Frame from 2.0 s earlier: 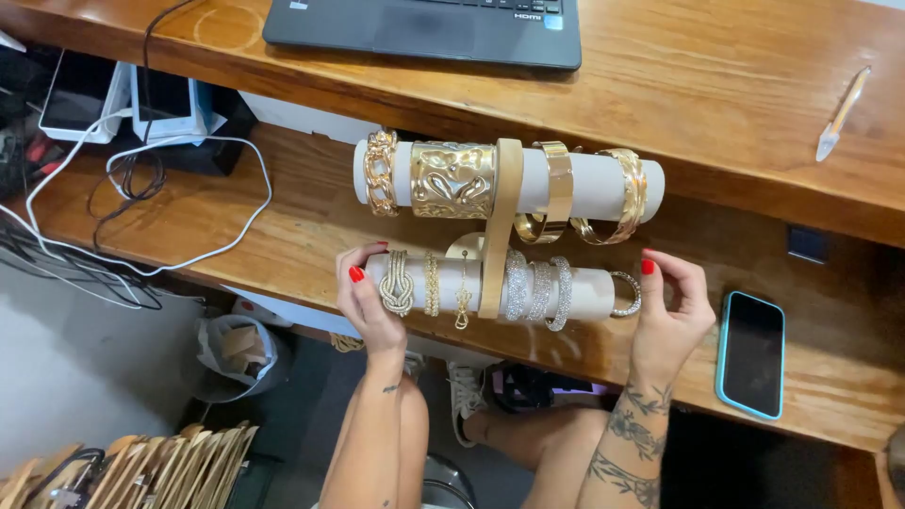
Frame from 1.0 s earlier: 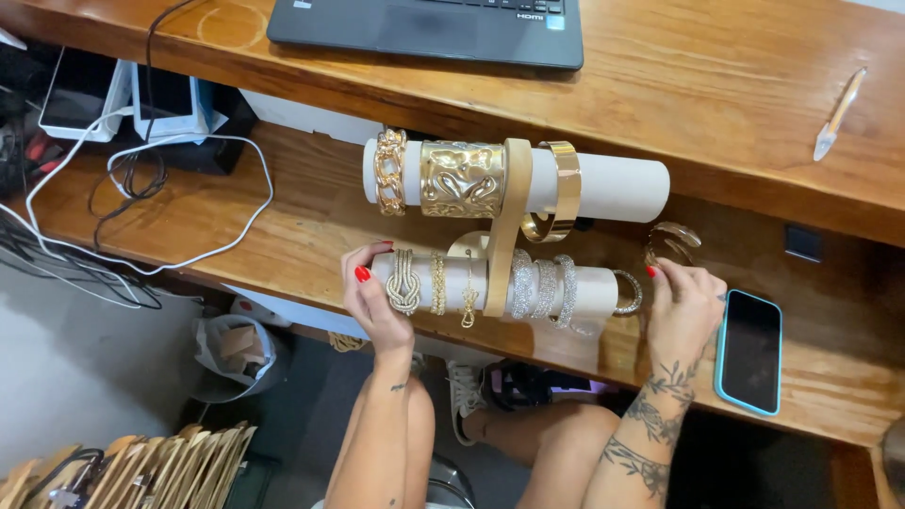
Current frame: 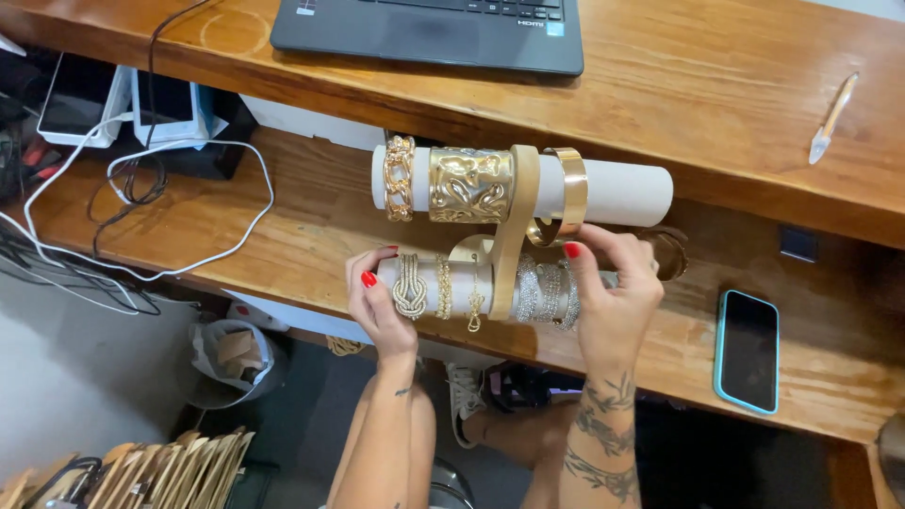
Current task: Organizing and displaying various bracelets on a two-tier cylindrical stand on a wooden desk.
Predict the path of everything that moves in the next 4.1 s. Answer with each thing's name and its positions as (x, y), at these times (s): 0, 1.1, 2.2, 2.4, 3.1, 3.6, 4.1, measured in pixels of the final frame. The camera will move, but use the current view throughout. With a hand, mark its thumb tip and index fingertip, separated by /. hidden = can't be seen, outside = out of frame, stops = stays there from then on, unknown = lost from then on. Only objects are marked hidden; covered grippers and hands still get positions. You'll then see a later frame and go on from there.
smooth gold band cuff: (566, 197) (681, 306) stops
chunky gold chain-link bracelet: (400, 178) (400, 178) (400, 178) (400, 178) (379, 159) (351, 200) (357, 191)
left hand: (363, 274)/(394, 252) (365, 272)/(394, 251) (351, 259)/(360, 227) (386, 214)/(340, 136) (413, 169)/(403, 122) (366, 214)/(343, 194) (378, 205)/(360, 172)
right hand: (569, 238)/(574, 225) (666, 326)/(663, 319) (618, 293)/(601, 264) (612, 292)/(601, 259) (610, 297)/(595, 272) stops

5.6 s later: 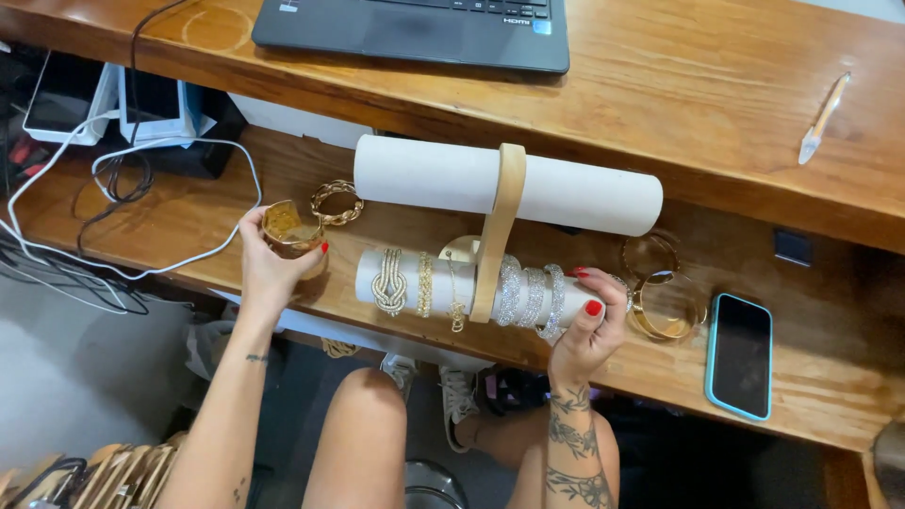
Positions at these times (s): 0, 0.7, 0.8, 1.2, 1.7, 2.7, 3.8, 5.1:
wide hammered gold cuff: (291, 229) (287, 212) stops
gold knot bracelet: (389, 283) (389, 283) (389, 283) (392, 293) (333, 279) (302, 262) stops
gold braided bracelet: (424, 286) (424, 286) (424, 286) (424, 286) (424, 286) (427, 299) (343, 275) hidden
thin gold charm bracelet: (457, 294) (457, 294) (457, 294) (457, 294) (457, 294) (457, 294) (457, 294) (400, 300)
left hand: (329, 246)/(271, 207) (304, 230)/(240, 192) (280, 232)/(252, 200) (403, 325)/(421, 249) (355, 305)/(359, 245) (433, 340)/(444, 261) (358, 297)/(324, 255) (420, 313)/(407, 254)

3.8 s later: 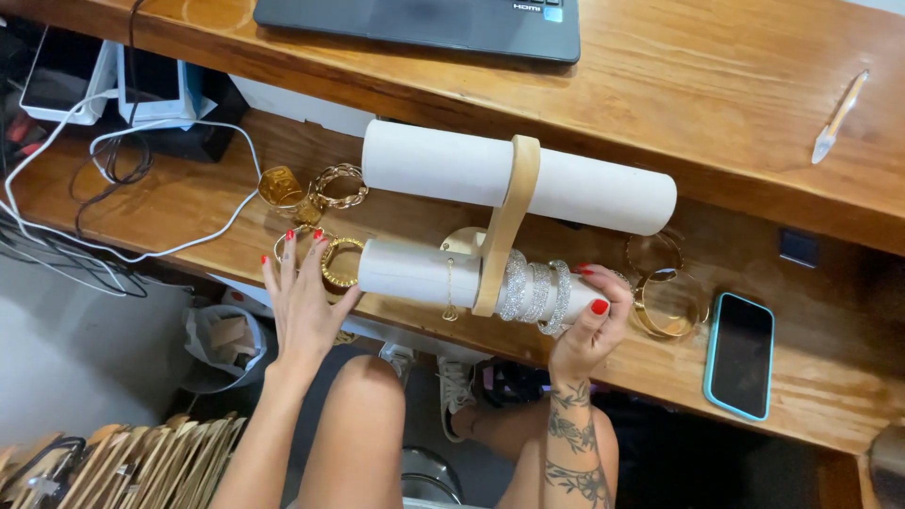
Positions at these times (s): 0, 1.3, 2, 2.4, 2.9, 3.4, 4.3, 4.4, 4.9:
thin gold charm bracelet: (450, 287) (400, 290) (387, 273) (404, 239) stops
silver rhinestone bracelet: (628, 289) (628, 289) (628, 289) (628, 289) (628, 289) (618, 281) (602, 268) (612, 272) (602, 285)
left hand: (358, 286)/(325, 242) (421, 304)/(409, 243) (417, 295)/(382, 253) (406, 289)/(392, 244) (296, 254)/(328, 229) (356, 274)/(373, 233) stops
right hand: (609, 303)/(592, 277) (605, 302)/(588, 275) (602, 302)/(588, 277) (602, 301)/(587, 276) (606, 303)/(592, 278) (649, 313)/(612, 273) (631, 283)/(642, 287) (644, 295)/(655, 303) (609, 316)/(622, 323)

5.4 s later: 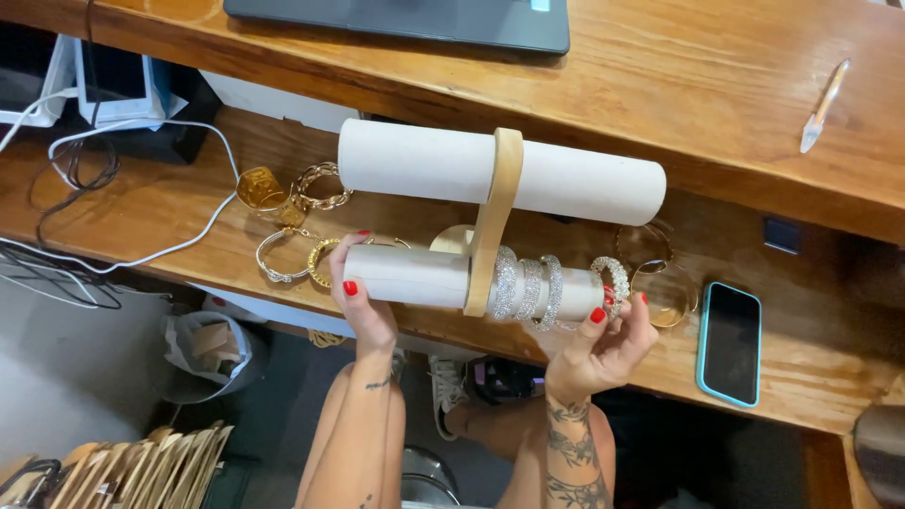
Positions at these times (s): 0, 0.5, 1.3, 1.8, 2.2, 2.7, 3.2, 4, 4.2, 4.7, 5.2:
gold leaf-textured bangle: (642, 247) (642, 247) (642, 247) (642, 247) (642, 247) (642, 247) (642, 247) (675, 248) (681, 227) (606, 206) (601, 200)
smooth gold band cuff: (663, 296) (663, 296) (663, 296) (663, 296) (666, 290) (691, 258) (552, 196) stops
silver rhinestone bracelet: (609, 287) (594, 288) (594, 295) (577, 300) stops
right hand: (602, 312)/(641, 306) (592, 310)/(607, 297) (620, 306)/(607, 260) (658, 335)/(663, 270) (620, 300)/(643, 296) (674, 295)/(667, 290) (562, 253)/(549, 244) (675, 280)/(675, 279) (679, 273)/(673, 267) (647, 254)/(631, 241) (619, 322)/(608, 270)

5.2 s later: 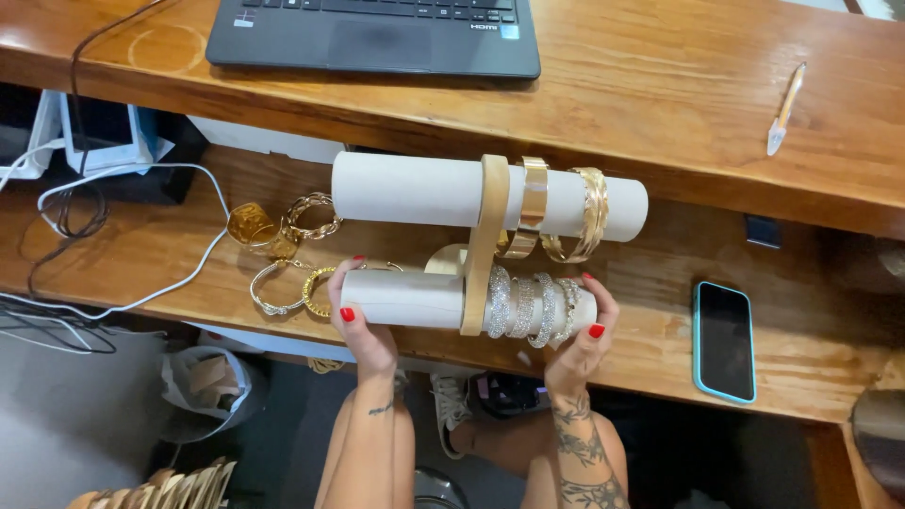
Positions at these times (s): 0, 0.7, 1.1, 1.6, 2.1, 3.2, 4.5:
chunky gold chain-link bracelet: (312, 216) (312, 216) (317, 205) (314, 174) (324, 179) (400, 188) (438, 190)
left hand: (341, 306)/(356, 262) (305, 239)/(306, 227) (319, 229)/(314, 227) (292, 164)/(308, 166) (382, 198)/(320, 147) (397, 211)/(351, 132) (438, 246)/(433, 137)
right hand: (607, 328)/(593, 278) (601, 329)/(585, 279) (602, 326)/(587, 280) (603, 325)/(587, 279) (593, 327)/(579, 281) (589, 322)/(575, 276) (589, 320)/(573, 273)

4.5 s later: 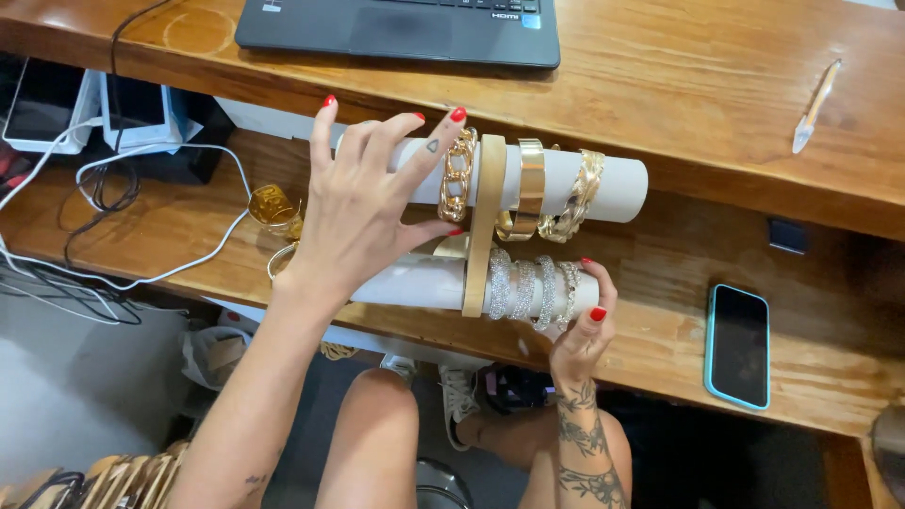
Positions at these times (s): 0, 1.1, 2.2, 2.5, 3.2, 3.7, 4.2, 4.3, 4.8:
wide hammered gold cuff: (274, 211) (293, 201) (401, 167) stops
gold knot bracelet: (281, 262) (281, 262) (281, 262) (281, 262) (272, 260) (361, 266) (393, 281) (394, 281) (441, 282)
left hand: (454, 231)/(454, 119) (287, 214)/(276, 213) (383, 166)/(360, 110) (270, 205)/(272, 189) (266, 276)/(255, 256) (345, 254)/(345, 246) (376, 277)/(369, 235) (376, 279)/(380, 238) (427, 288)/(409, 243)

